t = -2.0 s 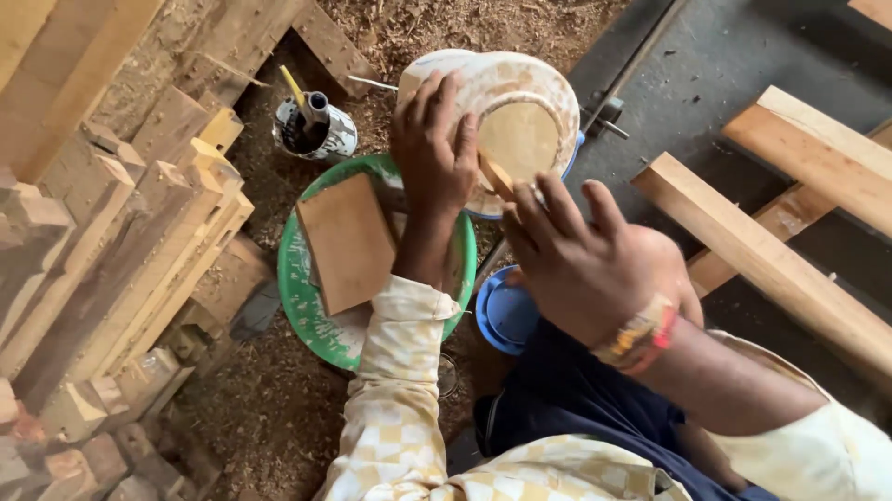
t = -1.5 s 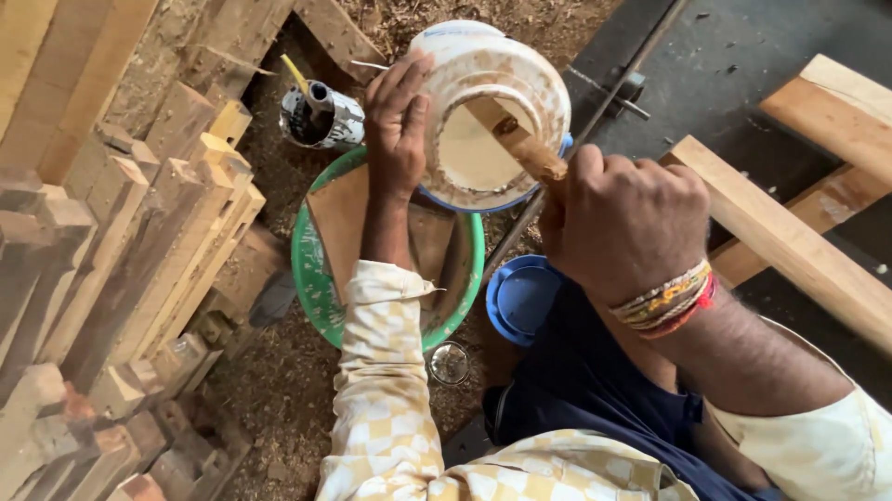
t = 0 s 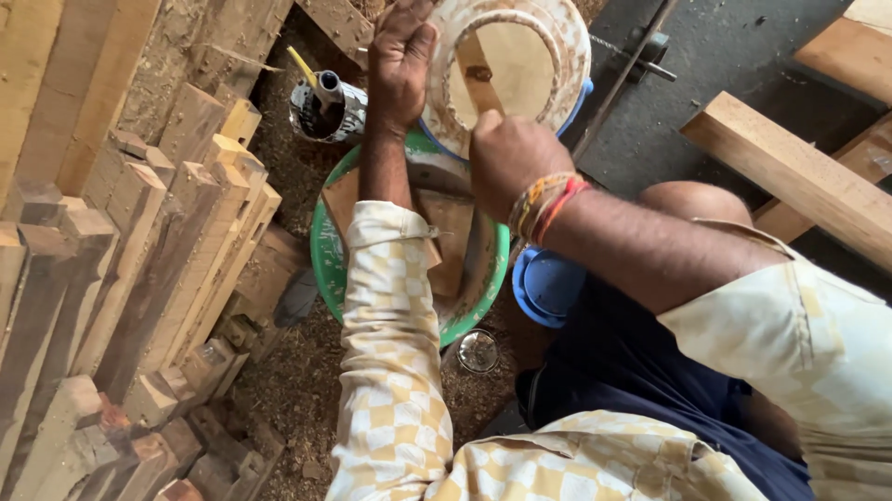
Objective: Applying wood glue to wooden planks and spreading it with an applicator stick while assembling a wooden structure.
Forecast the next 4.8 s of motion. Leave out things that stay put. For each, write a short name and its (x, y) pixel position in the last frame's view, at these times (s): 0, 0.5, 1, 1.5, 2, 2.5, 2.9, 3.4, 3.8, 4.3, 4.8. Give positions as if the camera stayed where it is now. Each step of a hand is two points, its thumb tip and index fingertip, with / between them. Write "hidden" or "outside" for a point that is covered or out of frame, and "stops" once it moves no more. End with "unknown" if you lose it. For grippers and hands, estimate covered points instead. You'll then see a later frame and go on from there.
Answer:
white glue jug with blue handle: (505, 72) (508, 80) (509, 67) (500, 77) (485, 81) (483, 85) (497, 79) (549, 56) outside stops
thin wooden applicator stick: (481, 84) (487, 87) (492, 94) (496, 100) (496, 107) (599, 120) (757, 233) outside outside outside outside
long wooden plank with angled ends: (806, 178) (806, 178) (806, 178) (806, 178) (806, 178) (806, 178) (806, 178) (806, 178) outside outside outside
left hand: (427, 24)/outside (434, 35)/(444, 4) (437, 34)/(450, 6) (449, 41)/(461, 9) (451, 47)/(464, 19) (440, 10)/outside outside outside outside outside outside
right hand: (498, 153)/(504, 142) (519, 149)/(525, 133) (538, 159)/(541, 142) (532, 153)/(537, 131) (557, 170)/(559, 137) (748, 211)/(695, 159) outside/(856, 341) outside outside outside outside

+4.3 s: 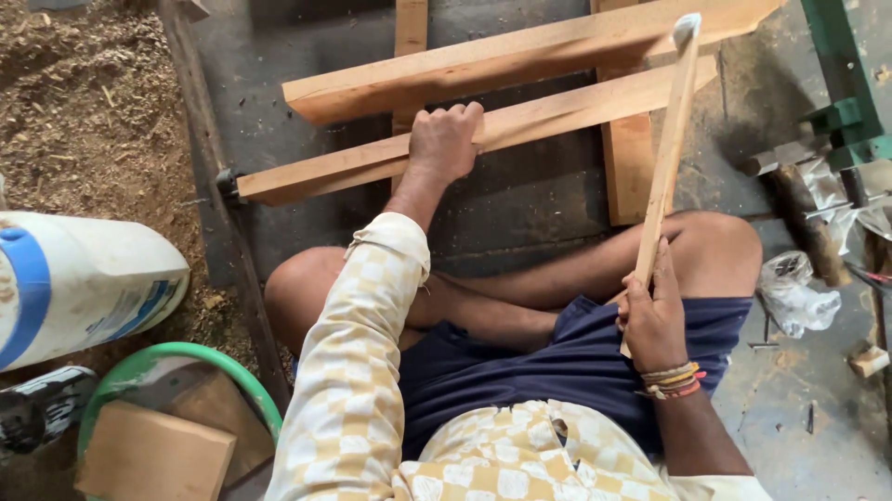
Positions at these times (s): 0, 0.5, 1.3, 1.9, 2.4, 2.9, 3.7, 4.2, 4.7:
white glue jug with blue handle: (84, 285) (84, 285) (84, 285) (84, 285) (84, 285) (84, 285) (84, 285) outside outside
thin wooden applicator stick: (663, 178) (651, 186) (600, 189) (618, 225) (567, 182) (561, 175) (499, 150) (246, 261) (88, 313)
long wooden plank with angled ends: (485, 131) (480, 136) (469, 134) (472, 133) (468, 131) (470, 119) (371, 161) stops
left hand: (480, 147)/(471, 119) (486, 148)/(463, 124) (486, 148)/(465, 120) (475, 149)/(461, 118) (475, 142)/(447, 118) (475, 135)/(445, 114) unknown
right hand: (632, 281)/(660, 237) (617, 284)/(647, 248) (580, 316)/(601, 262) (628, 323)/(619, 268) (558, 296)/(583, 245) (586, 310)/(589, 241) (554, 269)/(540, 205) (402, 289)/(354, 251) (152, 325)/(150, 310)

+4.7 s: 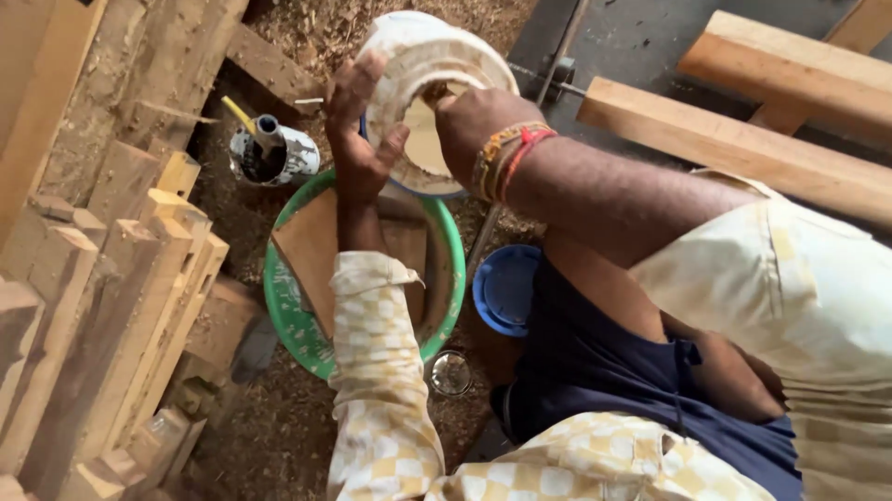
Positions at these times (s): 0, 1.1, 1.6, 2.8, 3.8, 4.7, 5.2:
white glue jug with blue handle: (435, 100) (464, 102) (459, 103) (482, 96) (467, 100) (454, 86) (427, 65)
thin wooden applicator stick: (438, 95) (466, 110) (482, 110) (483, 105) (471, 122) (461, 114) (766, 316)
left hand: (411, 119)/(382, 61) (435, 125)/(421, 60) (450, 120)/(437, 59) (450, 110)/(441, 44) (440, 111)/(430, 48) (419, 87)/(410, 20) (357, 26)/(351, 4)
right hand: (471, 146)/(469, 133) (491, 174)/(497, 163) (492, 162)/(495, 156) (500, 167)/(502, 159) (514, 184)/(510, 171) (484, 179)/(460, 139) (834, 436)/(775, 363)

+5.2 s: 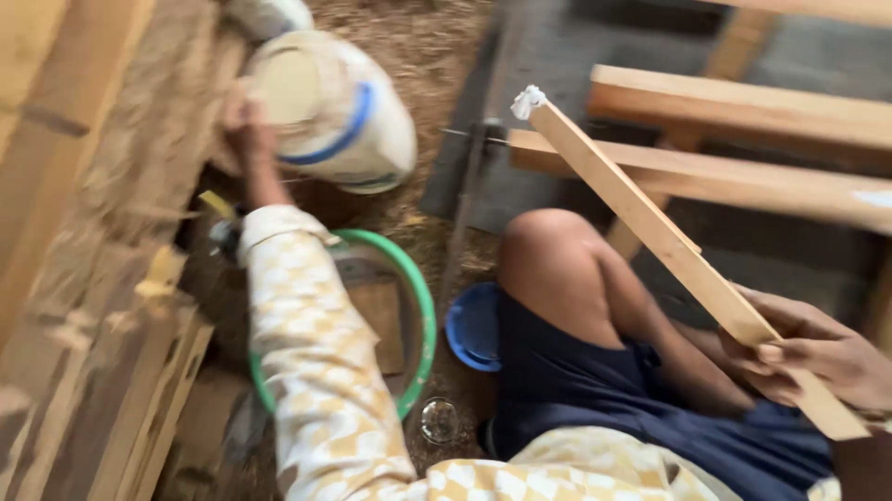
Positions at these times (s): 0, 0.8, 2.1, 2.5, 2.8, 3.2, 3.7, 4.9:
white glue jug with blue handle: (332, 109) (319, 95) hidden (348, 130) (354, 138) (348, 144) (352, 148) (366, 166)
thin wooden applicator stick: (676, 253) (696, 230) (651, 157) (545, 212) (516, 250) (449, 227) (402, 223) (372, 182)
long wooden plank with angled ends: (739, 181) (806, 165) (418, 177) stops
left hand: (254, 93)/(245, 75) (527, 149)/(536, 109) unknown
right hand: (759, 350)/(698, 295) (727, 365)/(732, 307) (714, 333)/(718, 264) (655, 351)/(630, 281) (612, 355)/(589, 301) (508, 329)/(495, 267) (435, 303)/(437, 246) (412, 202)/(410, 195)

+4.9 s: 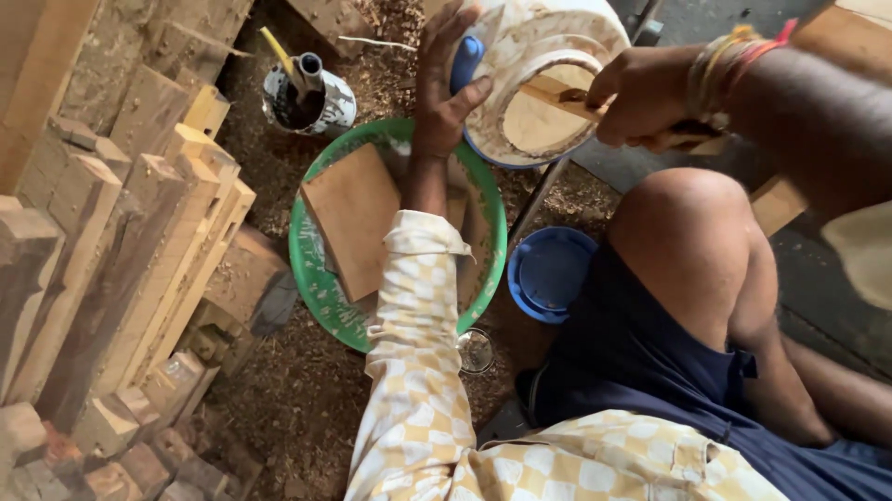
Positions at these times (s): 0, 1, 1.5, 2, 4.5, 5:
white glue jug with blue handle: (537, 78) (533, 80) (535, 66) (532, 65) (502, 48) (502, 37)
thin wooden applicator stick: (569, 99) (548, 97) (572, 109) (624, 125) hidden hidden
left hand: (487, 85)/(471, 14) (481, 91)/(464, 24) (483, 92)/(464, 25) (483, 93)/(460, 29) (487, 87)/(492, 41) (489, 90)/(498, 44)
right hand: (610, 141)/(596, 132) (588, 141)/(595, 138) (692, 133)/(679, 126) (710, 169)/(673, 141) unknown

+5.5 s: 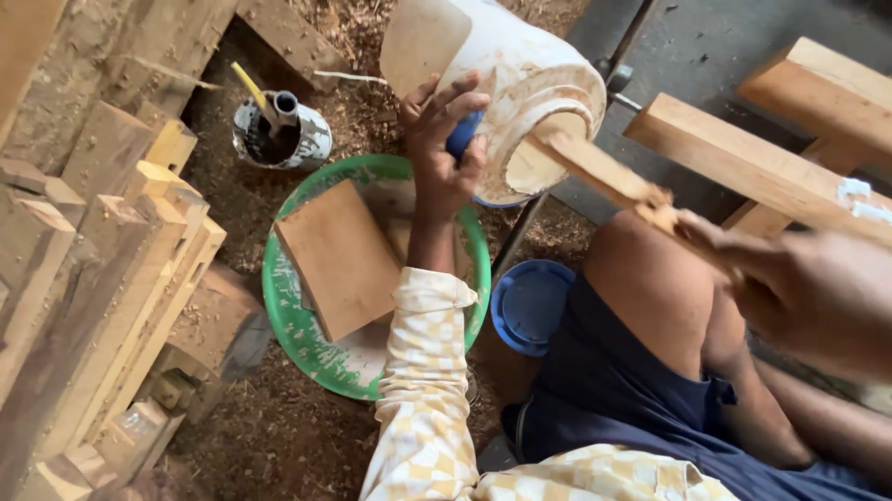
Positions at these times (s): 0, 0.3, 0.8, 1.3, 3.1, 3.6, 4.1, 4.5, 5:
white glue jug with blue handle: (499, 92) (503, 85) (506, 99) (505, 99) (501, 119) (504, 118) (507, 116) (505, 97) (499, 103)
thin wooden applicator stick: (634, 195) (686, 278) (782, 308) (770, 277) hidden hidden (643, 179) (735, 292) (814, 291)
left hand: (477, 138)/(483, 100) (485, 99)/(497, 57) (462, 112)/(474, 69) (460, 115)/(470, 70) (486, 90)/(482, 58) unknown
right hand: (829, 291)/(784, 224) (805, 434)/(769, 362) (794, 438)/(849, 394) (794, 397)/(814, 374) unknown

